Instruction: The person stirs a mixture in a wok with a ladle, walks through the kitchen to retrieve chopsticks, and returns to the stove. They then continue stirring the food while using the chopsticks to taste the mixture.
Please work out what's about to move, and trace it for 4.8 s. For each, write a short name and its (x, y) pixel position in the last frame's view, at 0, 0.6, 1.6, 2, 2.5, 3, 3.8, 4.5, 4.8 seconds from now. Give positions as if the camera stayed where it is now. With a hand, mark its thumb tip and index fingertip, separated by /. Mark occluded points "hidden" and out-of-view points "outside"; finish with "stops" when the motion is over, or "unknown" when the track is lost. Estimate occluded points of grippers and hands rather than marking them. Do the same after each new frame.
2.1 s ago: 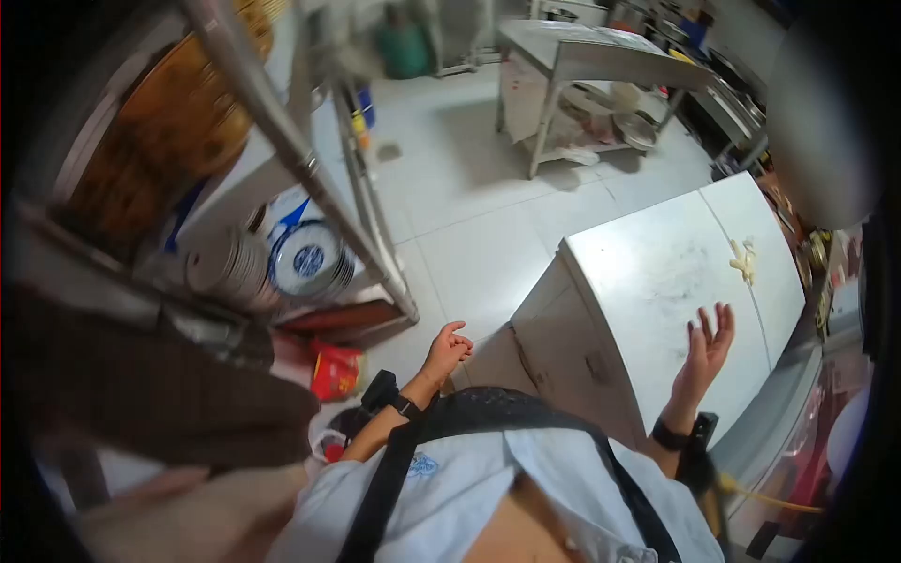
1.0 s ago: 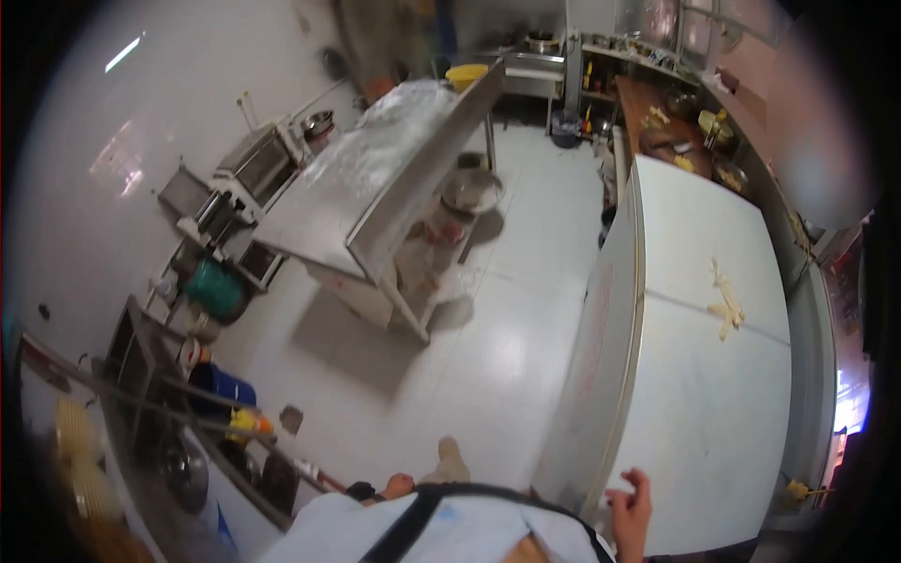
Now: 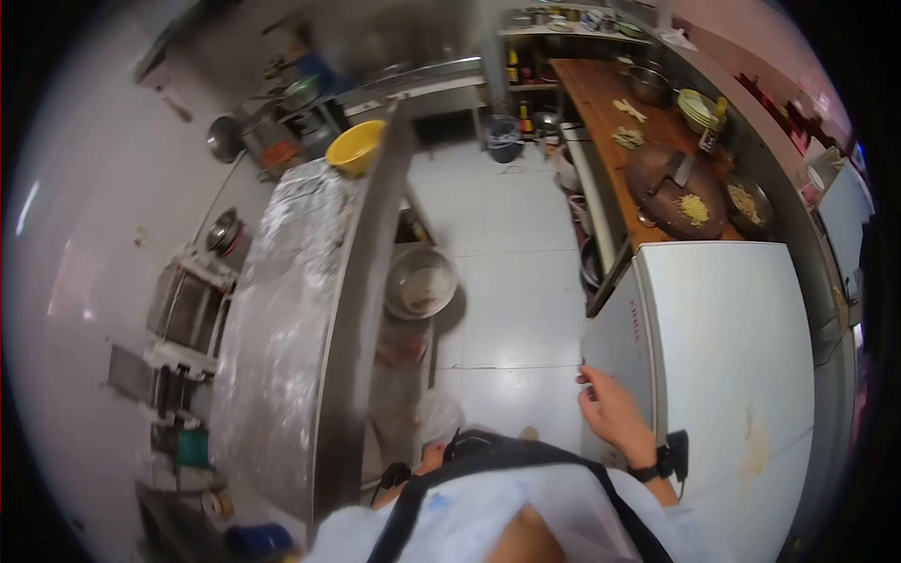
long-handled metal ladle: hidden (394, 46) (394, 46) (394, 46) (398, 29) (392, 26) (382, 43) (380, 24) (393, 16)
left hand: (448, 444)/(448, 445) (485, 225)/(487, 232) (428, 103)/(429, 103) (384, 75)/(386, 75) (366, 49)/(365, 47) stops
right hand: (589, 397)/(590, 368) (560, 159)/(557, 152) (436, 41)/(433, 42) (399, 40)/(402, 41) (405, 26)/(406, 26) (399, 18)/(399, 19) (381, 42)/(386, 43) (389, 16)/(389, 16) (399, 9)/(398, 8)

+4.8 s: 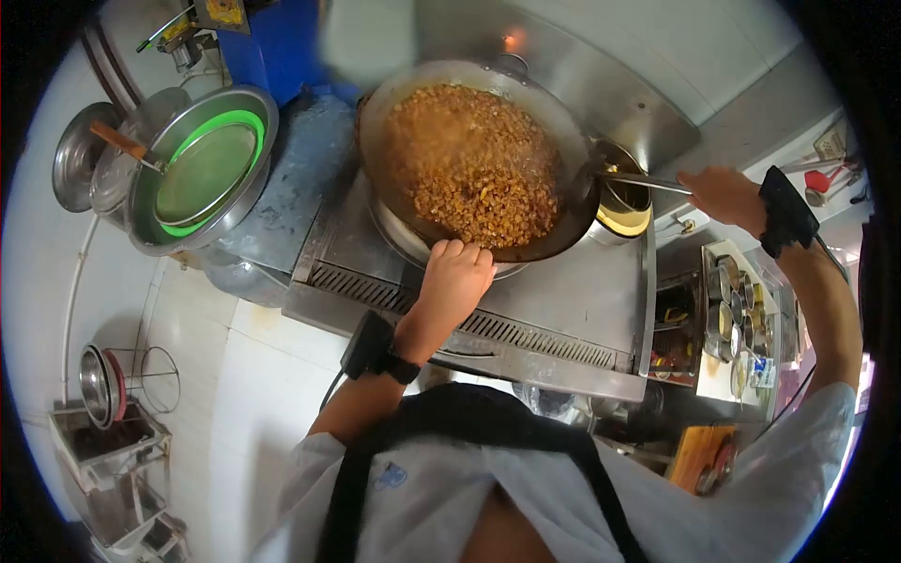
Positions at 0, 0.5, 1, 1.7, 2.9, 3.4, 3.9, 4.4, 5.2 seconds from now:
long-handled metal ladle: (655, 183) (570, 165) (549, 187) (499, 243) (447, 189) (571, 220) (564, 168) (573, 187) (509, 119)
left hand: (493, 270)/(481, 267) (489, 271)/(481, 266) (490, 274)/(482, 269) (436, 279)/(448, 259) (436, 277)/(447, 253) (403, 322)/(417, 304) (278, 354)/(281, 346) (281, 354)/(283, 346) (292, 403)/(290, 394)
right hand: (694, 198)/(690, 180) (600, 186)/(597, 170) (556, 198)/(555, 187) (529, 274)/(524, 248) (451, 221)/(456, 180) (585, 280)/(587, 237) (561, 185)/(561, 180) (603, 228)/(590, 191) (528, 137)/(514, 115)

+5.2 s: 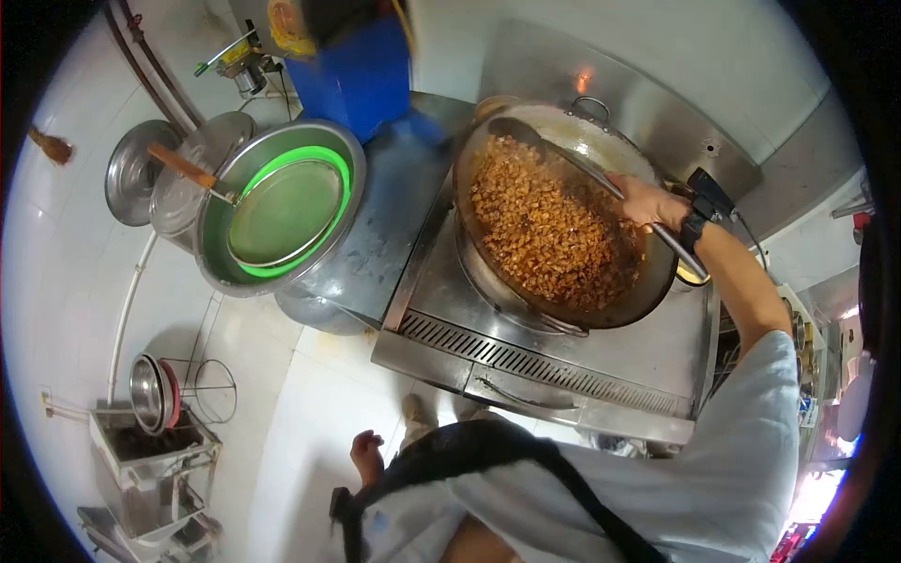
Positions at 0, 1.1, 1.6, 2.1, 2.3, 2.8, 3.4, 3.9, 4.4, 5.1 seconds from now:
long-handled metal ladle: (605, 183) (658, 335) (605, 259) (603, 284) (657, 305) (651, 204) (611, 249) (703, 259) (626, 248) (675, 301)
left hand: (372, 442)/(370, 433) (383, 383)/(386, 377) (377, 391)/(379, 385) (374, 402)/(378, 397) (376, 391)/(381, 386) (364, 419)/(364, 413) (373, 412)/(375, 406) (377, 389)/(379, 383) (375, 431)/(374, 425) (376, 388)/(379, 382)
right hand: (623, 203)/(608, 177) (674, 374)/(676, 338) (604, 276)/(605, 259) (606, 301)/(606, 279) (674, 350)/(671, 316) (648, 207)/(649, 211) (663, 287)/(636, 247) (707, 287)/(706, 273) (622, 261)/(612, 251) (715, 365)/(717, 319)

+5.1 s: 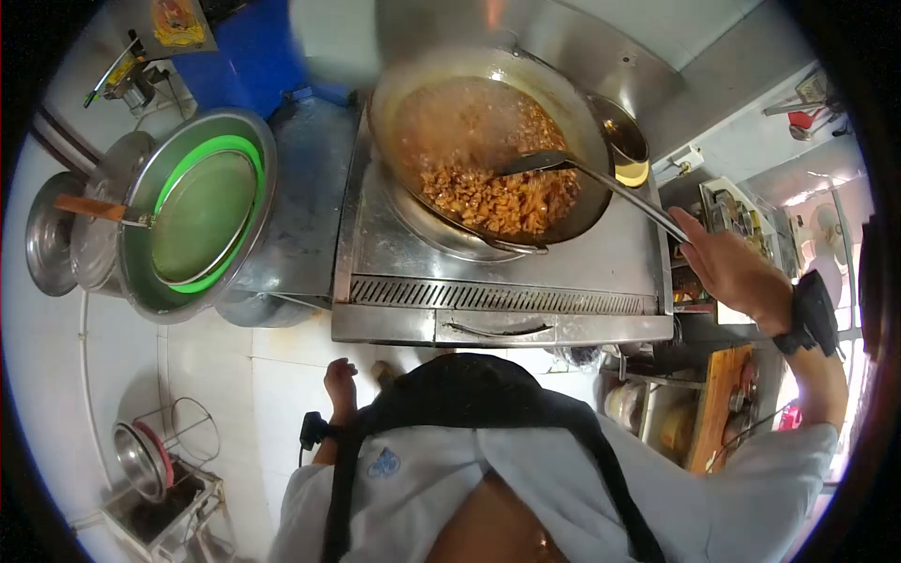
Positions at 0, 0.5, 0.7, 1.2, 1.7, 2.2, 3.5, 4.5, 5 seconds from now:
long-handled metal ladle: (633, 200) (580, 214) (552, 187) (534, 220) (644, 308) hidden hidden hidden hidden
left hand: (345, 367)/(347, 360) (348, 376)/(349, 370) (344, 378)/(343, 372) (365, 337)/(365, 330) (477, 376)/(480, 368) (595, 404)/(594, 403) (636, 536)/(632, 536) outside outside
right hand: (691, 254)/(681, 211) (605, 239)/(597, 208) (571, 204)/(562, 178) (550, 261)/(549, 257) (659, 424)/(654, 425) (623, 463)/(621, 459) outside outside outside

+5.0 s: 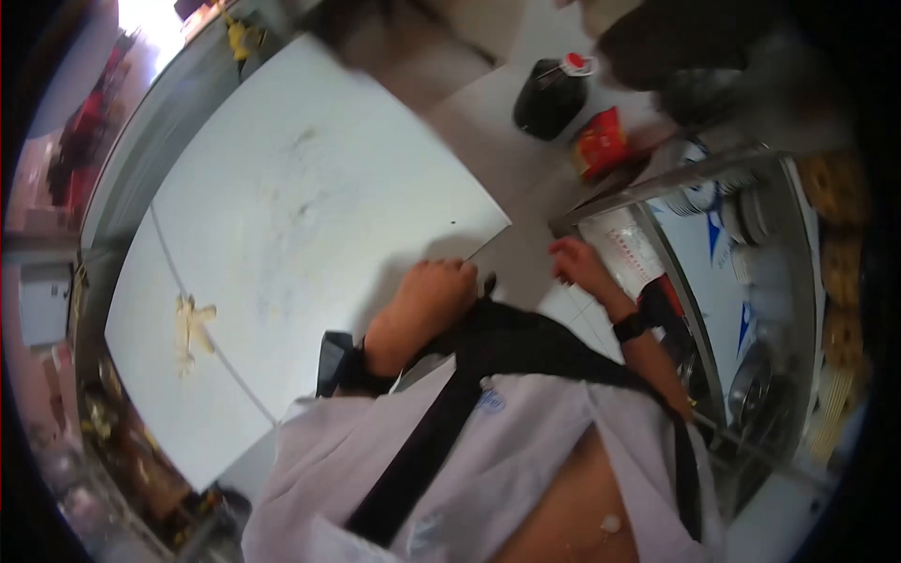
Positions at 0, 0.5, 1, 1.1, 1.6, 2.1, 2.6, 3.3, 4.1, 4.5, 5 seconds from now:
pair of wooden chopsticks: hidden hidden hidden hidden hidden hidden hidden (117, 254) (122, 185) (285, 21) outside
left hand: (467, 288)/(460, 279) (457, 222)/(448, 226) (424, 112)/(417, 121) (409, 102)/(401, 110) (347, 34)/(335, 36) (296, 9)/(270, 24) (306, 22)/(297, 35) (283, 12)/(309, 20) (280, 7)/(297, 13) outside outside
right hand: (561, 255)/(552, 251) (526, 106)/(520, 108) outside/(365, 4) outside outside outside (160, 60)/(158, 64) (115, 235)/(114, 242) (133, 165)/(135, 169) (268, 16)/(272, 20) outside

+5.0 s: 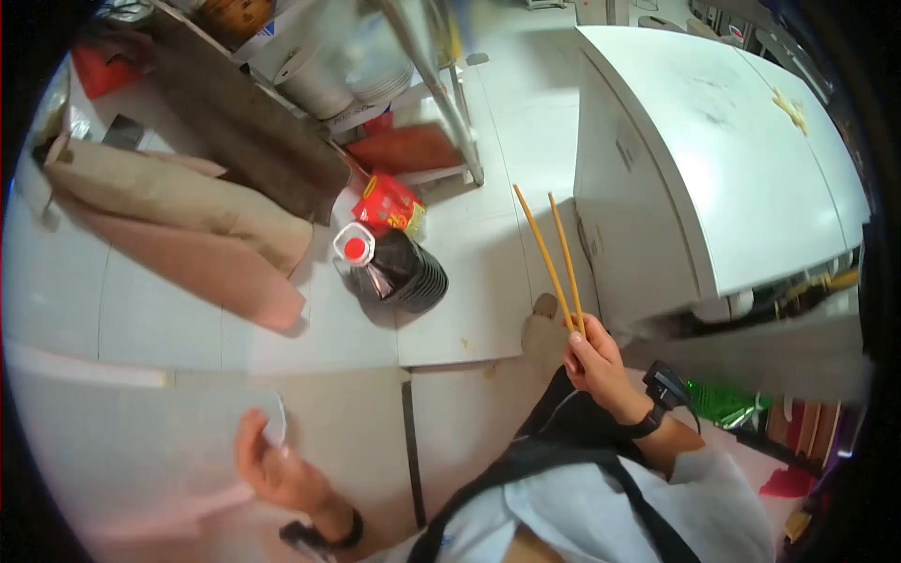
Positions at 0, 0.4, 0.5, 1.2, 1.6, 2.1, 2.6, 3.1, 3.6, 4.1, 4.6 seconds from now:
pair of wooden chopsticks: (559, 270) (521, 47) (511, 28) outside outside outside (750, 2) hidden hidden hidden hidden
left hand: (276, 452)/(250, 434) (463, 89)/(469, 89) (487, 50)/(497, 57) outside outside outside outside unknown
right hand: (575, 331)/(565, 319) (532, 80)/(527, 78) (530, 53)/(523, 55) outside outside outside unknown

